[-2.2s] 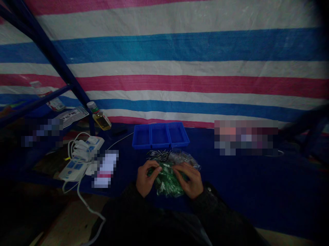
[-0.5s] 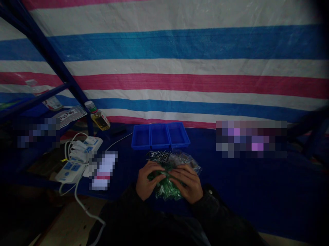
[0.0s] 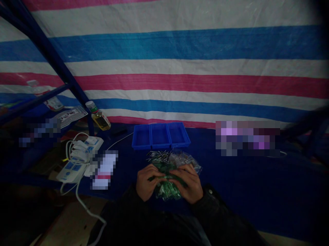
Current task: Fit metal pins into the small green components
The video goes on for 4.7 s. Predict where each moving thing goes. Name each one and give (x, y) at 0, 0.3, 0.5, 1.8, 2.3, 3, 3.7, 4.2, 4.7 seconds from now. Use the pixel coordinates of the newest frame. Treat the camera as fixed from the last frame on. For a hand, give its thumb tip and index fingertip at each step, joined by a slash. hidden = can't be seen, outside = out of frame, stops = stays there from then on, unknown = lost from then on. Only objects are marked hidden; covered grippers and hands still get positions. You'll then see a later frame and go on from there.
small clear bag of green components: (167, 174) (168, 173) (167, 171) (139, 137) (143, 136) stops
small clear bag of green components: hidden hidden hidden hidden (173, 191) (176, 188) (164, 167) (169, 173) (166, 170)
left hand: (165, 177)/(166, 179) (162, 172)/(161, 171) (159, 170)/(160, 170) (136, 137)/(133, 133) (155, 185)/(154, 169) (162, 189)/(167, 183) (159, 165)/(159, 164) (164, 174)/(162, 168) (161, 171)/(161, 171)
right hand: (172, 179)/(170, 174) (176, 174)/(174, 175) (178, 174)/(171, 173) (182, 170)/(180, 173) (183, 171)/(181, 173) (188, 190)/(187, 187) (174, 168)/(168, 164) (175, 170)/(171, 168) (174, 172)/(174, 168)

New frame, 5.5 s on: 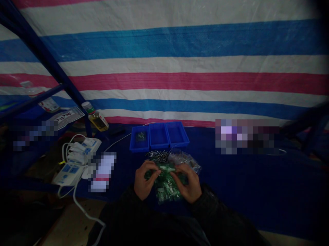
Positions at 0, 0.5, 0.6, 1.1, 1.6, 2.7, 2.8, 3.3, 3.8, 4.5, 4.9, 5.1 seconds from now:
small clear bag of green components: (165, 170) (166, 173) (166, 173) (166, 172) (165, 172) (166, 169) (166, 169) (166, 171) (165, 171) (142, 138) stops
left hand: (159, 172)/(158, 171) (158, 171)/(163, 170) (157, 171)/(162, 172) (159, 171)/(159, 171) (160, 172)/(161, 172) (160, 173)/(162, 173) (161, 173)/(161, 173) (158, 171)/(162, 167) (158, 171)/(159, 171) (138, 149)/(138, 145) (167, 182)/(167, 171) (171, 176)/(169, 172)
right hand: (173, 174)/(173, 169) (179, 177)/(170, 171) (177, 176)/(170, 170) (174, 174)/(173, 173) (178, 175)/(170, 171) (174, 175)/(171, 173) (173, 175)/(171, 173) (180, 175)/(170, 170) (174, 174)/(172, 173) (180, 169)/(177, 171) stops

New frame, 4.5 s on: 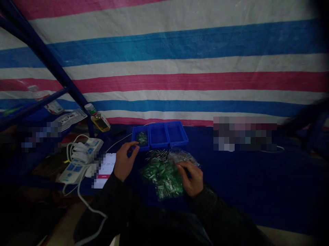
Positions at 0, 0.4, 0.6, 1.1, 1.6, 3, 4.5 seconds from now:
small clear bag of green components: hidden hidden hidden (161, 189) (159, 188) (165, 168) (167, 169)
left hand: (138, 148)/(138, 144) (167, 179)/(167, 169) (171, 174)/(169, 170) (167, 200)/(163, 188) (164, 192)/(164, 192) (159, 164)/(156, 166) (161, 169)/(162, 168)
right hand: (179, 167)/(177, 169) (181, 165)/(179, 168) (180, 165)/(179, 168) (180, 166)/(178, 168) (180, 165)/(178, 168) (174, 171)/(166, 168) (175, 170)/(174, 169)

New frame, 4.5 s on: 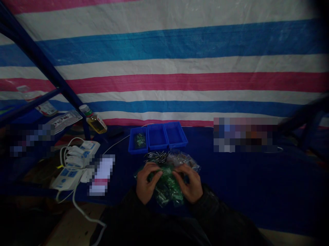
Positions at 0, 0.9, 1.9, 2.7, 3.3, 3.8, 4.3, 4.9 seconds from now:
small clear bag of green components: (167, 173) (168, 175) (167, 173) (166, 173) (167, 173) (166, 173) (140, 141) (140, 141)
left hand: (161, 173)/(162, 172) (162, 175)/(161, 174) (161, 174)/(162, 173) (167, 177)/(165, 178) (160, 172)/(162, 172) (162, 175)/(162, 174) (138, 143)/(135, 137) (144, 156)/(143, 155)
right hand: (175, 173)/(173, 172) (175, 174)/(172, 173) (173, 175)/(170, 175) (170, 179)/(169, 178) (178, 176)/(169, 169) (173, 176)/(174, 181) (174, 175)/(177, 185) (179, 172)/(178, 181)

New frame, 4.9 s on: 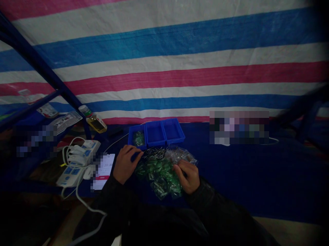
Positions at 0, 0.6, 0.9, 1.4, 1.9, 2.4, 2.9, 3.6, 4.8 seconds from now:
small clear bag of green components: (141, 169) (135, 170) (145, 169) (145, 171) (145, 170) (153, 166) (159, 169) (160, 166) (163, 167)
left hand: (142, 153)/(142, 152) (133, 173)/(137, 166) (139, 165)/(143, 163) (141, 180)/(144, 172) (143, 178)/(144, 167) (150, 166)/(145, 160) (155, 168)/(160, 166) (156, 169)/(155, 167) (158, 170)/(159, 170)
right hand: (176, 166)/(175, 175) (176, 166)/(175, 175) (173, 167)/(172, 171) (172, 167)/(171, 170) (172, 167)/(171, 171) (170, 168)/(165, 165) (168, 171)/(163, 169) (174, 170)/(164, 167) (173, 168)/(166, 165)

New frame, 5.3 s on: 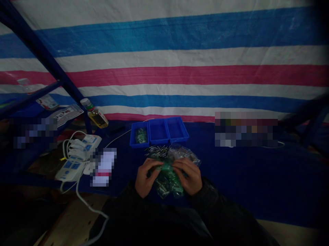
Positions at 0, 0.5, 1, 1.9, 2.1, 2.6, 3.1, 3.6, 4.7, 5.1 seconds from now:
small clear bag of green components: (167, 166) (166, 166) (167, 167) (165, 166) (165, 167) (165, 165) (165, 165) (166, 167) (143, 134) (143, 134)
left hand: (160, 168)/(164, 165) (160, 168)/(157, 167) (160, 169)/(163, 167) (158, 168)/(156, 165) (157, 167)/(161, 166) (159, 168)/(159, 168) (157, 166)/(161, 164) (160, 168)/(158, 168) (166, 195)/(165, 181) (161, 196)/(162, 185)
right hand: (175, 167)/(171, 167) (175, 169)/(169, 165) (176, 167)/(171, 167) (174, 168)/(169, 166) (175, 168)/(171, 166) (174, 168)/(173, 167) (174, 168)/(171, 166) (173, 168)/(174, 165) (180, 165)/(178, 167) (181, 165)/(180, 166)

